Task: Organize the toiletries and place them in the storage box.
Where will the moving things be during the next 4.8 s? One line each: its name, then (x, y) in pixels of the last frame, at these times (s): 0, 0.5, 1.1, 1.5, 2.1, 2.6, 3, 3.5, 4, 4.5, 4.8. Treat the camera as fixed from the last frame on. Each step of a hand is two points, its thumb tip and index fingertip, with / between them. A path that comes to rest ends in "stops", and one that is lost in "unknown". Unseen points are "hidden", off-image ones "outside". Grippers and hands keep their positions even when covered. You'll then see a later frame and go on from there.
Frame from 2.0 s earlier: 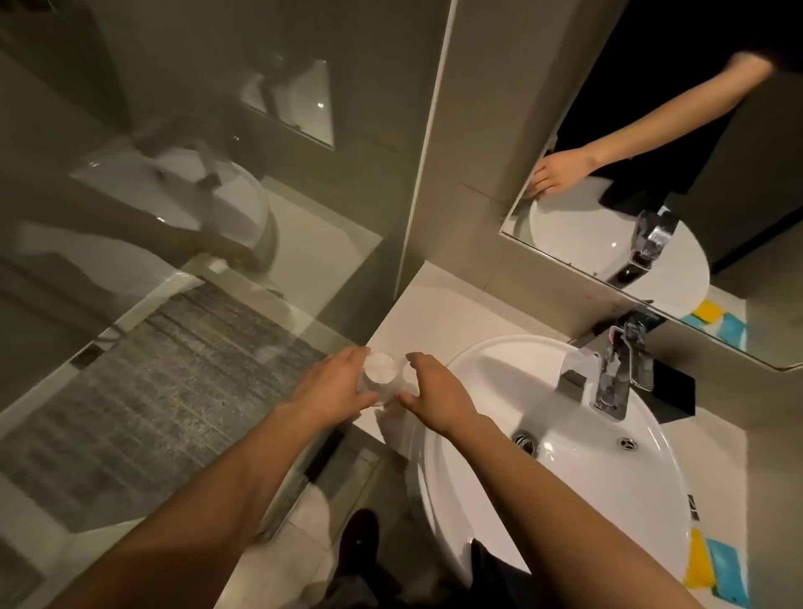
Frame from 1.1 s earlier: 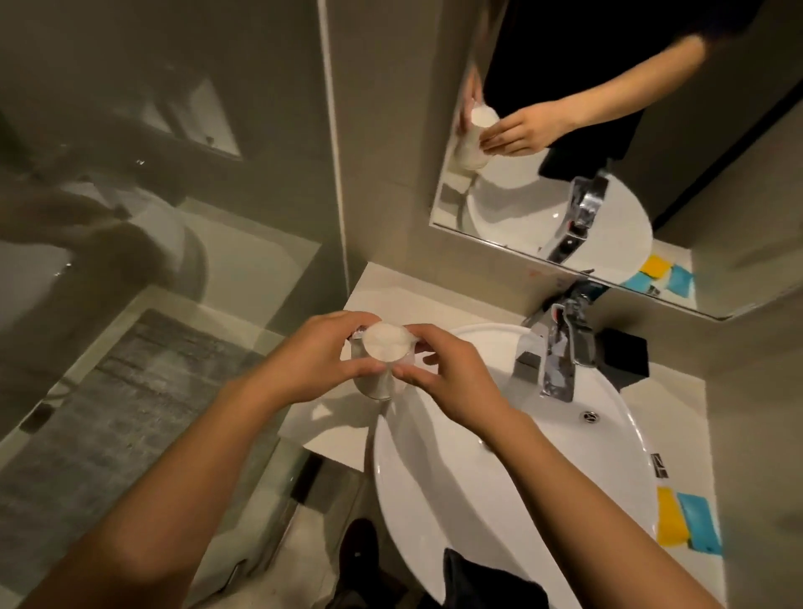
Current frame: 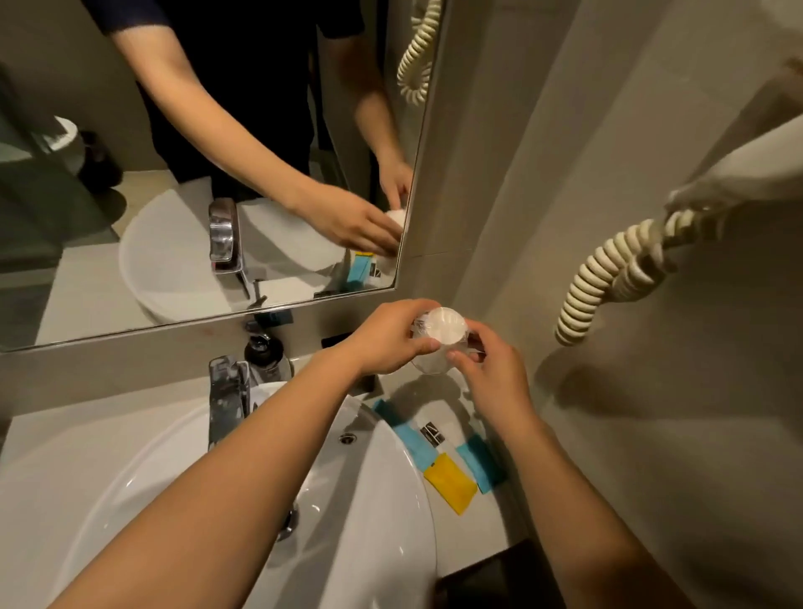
long blue toiletry packet: (406, 436) (406, 436) (406, 436) (406, 436) (419, 414) (346, 305) (332, 334) stops
long white toiletry packet: (432, 434) (432, 434) (432, 434) (432, 434) (432, 434) (432, 434) (432, 434) (432, 434) (419, 421) (419, 390) (375, 313)
left hand: (437, 346)/(439, 311) (425, 346)/(426, 321) (422, 342)/(412, 313) (335, 393)/(307, 370) (339, 410)/(295, 379) stops
right hand: (449, 350)/(454, 321) (438, 354)/(441, 330) (445, 358)/(460, 336) (404, 429)/(413, 417) (422, 403)/(428, 411) (352, 306)/(354, 305) (336, 333)/(338, 333) (387, 356)/(387, 345) (421, 422)/(432, 408) (423, 376)/(425, 380) (387, 305)/(387, 310)

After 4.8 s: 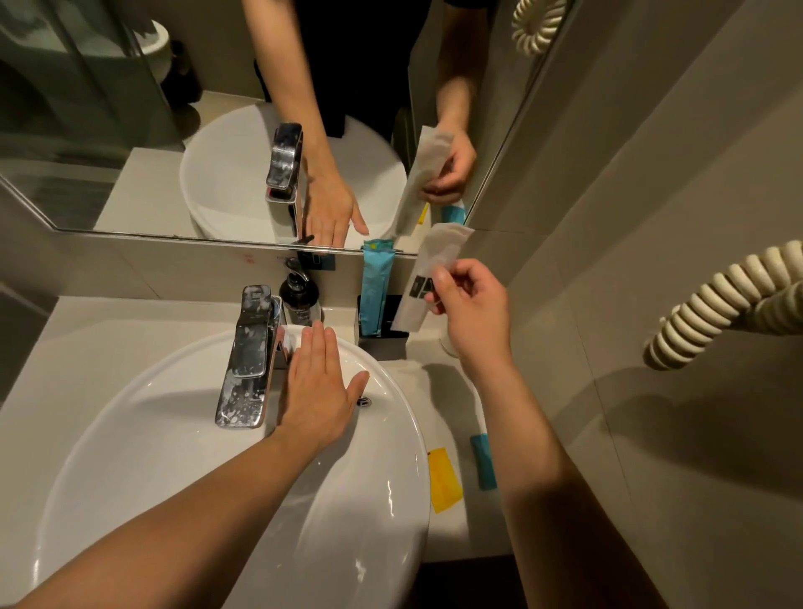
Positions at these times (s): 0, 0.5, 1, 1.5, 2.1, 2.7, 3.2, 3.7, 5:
long white toiletry packet: (425, 279) (397, 287) (394, 293) (399, 284) stops
small yellow sachet: (443, 480) (443, 480) (443, 480) (443, 480) (441, 433) (382, 313) (373, 328) stops
small blue sachet: (484, 461) (484, 461) (484, 461) (484, 461) (484, 461) hidden hidden hidden (462, 462)
right hand: (439, 273)/(438, 279) (409, 282)/(406, 288) (405, 289)/(404, 291) (449, 433)/(456, 432) (463, 423)/(453, 426) (401, 302)/(399, 307) (389, 316)/(391, 312) (405, 323)/(405, 319) (482, 433)/(479, 434)

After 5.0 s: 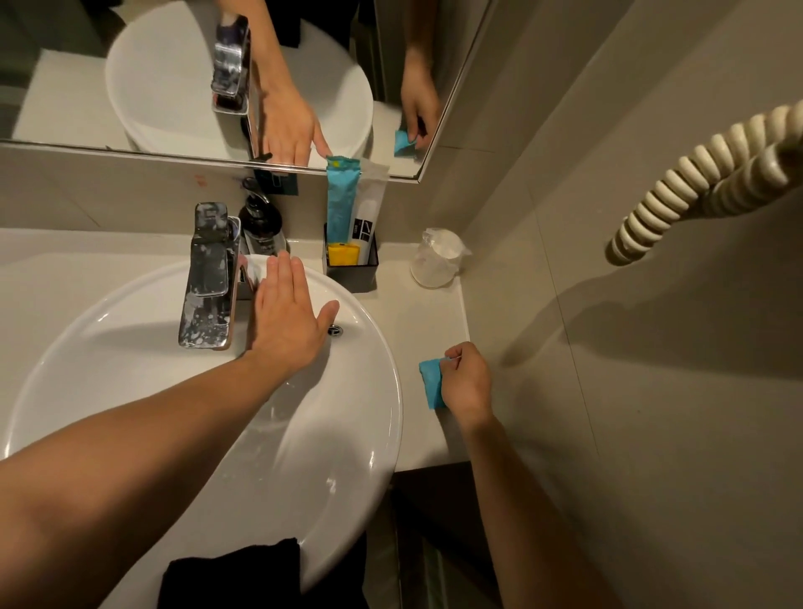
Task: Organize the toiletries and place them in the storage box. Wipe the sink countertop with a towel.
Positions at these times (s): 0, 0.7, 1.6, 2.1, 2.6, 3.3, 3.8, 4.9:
small blue sachet: (432, 383) (354, 224) (351, 257) stops
dark folded towel: (232, 576) (232, 576) (232, 576) (232, 576) (232, 576) (232, 599) outside outside
left hand: (332, 300)/(291, 259) (333, 299)/(290, 255) (335, 297)/(292, 255) (306, 376)/(288, 333) (210, 525)/(211, 483) (217, 578)/(170, 596) outside outside
right hand: (451, 357)/(449, 358) (379, 214)/(375, 218) (370, 246)/(370, 239) (340, 396)/(346, 382) (277, 539)/(290, 512) (257, 579)/(275, 578) outside/(206, 597) outside

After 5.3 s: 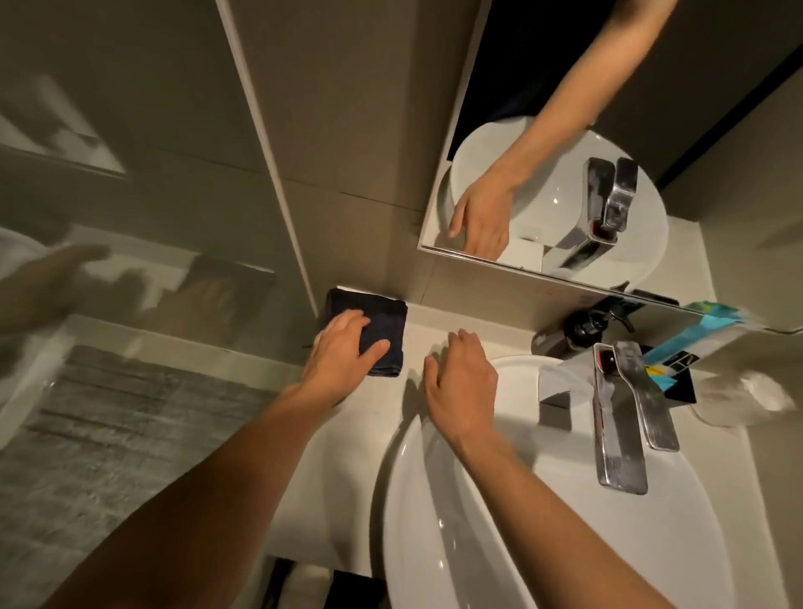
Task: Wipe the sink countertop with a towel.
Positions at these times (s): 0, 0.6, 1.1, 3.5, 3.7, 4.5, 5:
dark folded towel: (366, 329) (362, 318) (343, 364) (430, 331) (411, 345) (333, 474) (328, 582)
left hand: (384, 340)/(364, 315) (388, 336)/(375, 300) (365, 383)/(356, 347) (447, 365)/(456, 342) (431, 384)/(441, 360) (367, 513)/(374, 476) (361, 599)/(364, 582)
right hand: (435, 355)/(451, 337) (429, 385)/(482, 350) (406, 407)/(471, 367) (407, 534)/(415, 491) stops

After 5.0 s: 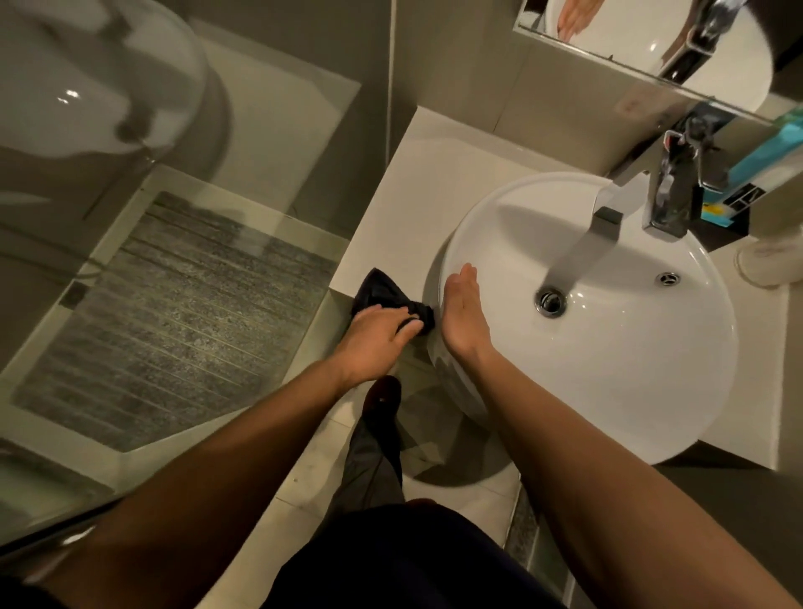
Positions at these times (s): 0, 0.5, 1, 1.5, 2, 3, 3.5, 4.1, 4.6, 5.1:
dark folded towel: (390, 308) (410, 158) (554, 154) (526, 160) (475, 172) (391, 278) (465, 428) (763, 497) outside (752, 321)
left hand: (416, 319)/(416, 321) (404, 119)/(418, 137) (568, 154)/(571, 153) (532, 185)/(552, 179) (490, 193)/(505, 184) (418, 302)/(423, 277) (440, 396)/(453, 397) (770, 444)/(780, 448) outside (758, 255)/(741, 242)
right hand: (455, 277)/(469, 267) (463, 273)/(472, 263) (472, 269)/(474, 262) (469, 267)/(472, 262) (462, 274)/(471, 265) (475, 295)/(466, 286) (584, 398)/(536, 375) outside/(771, 485) outside (782, 314)/(800, 308)

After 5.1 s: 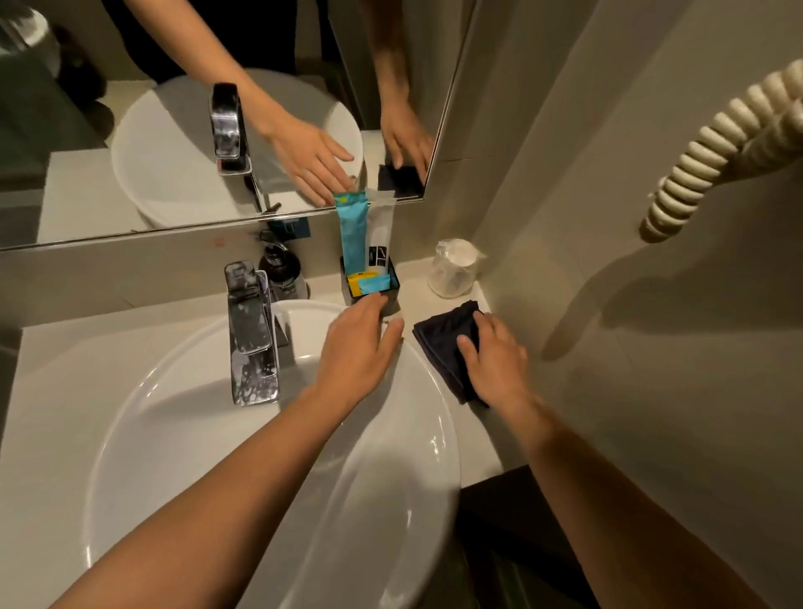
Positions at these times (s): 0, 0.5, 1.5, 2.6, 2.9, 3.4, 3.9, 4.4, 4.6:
dark folded towel: (454, 348) (466, 330) (496, 395) (492, 357) (433, 324) (447, 348) (481, 407) (492, 469) (486, 491)
left hand: (399, 318)/(389, 305) (375, 327)/(339, 300) (384, 334)/(335, 293) (382, 336)/(334, 295) (382, 337)/(336, 296) (380, 334)/(333, 294) (379, 336)/(335, 294) (382, 338)/(337, 295) (385, 351)/(343, 313)
right hand: (464, 335)/(479, 313) (429, 335)/(458, 303) (481, 402)/(493, 372) (507, 334)/(482, 343) (412, 333)/(402, 321) (428, 357)/(415, 340) (458, 415)/(446, 390) (466, 469)/(460, 446) (470, 494)/(463, 472)

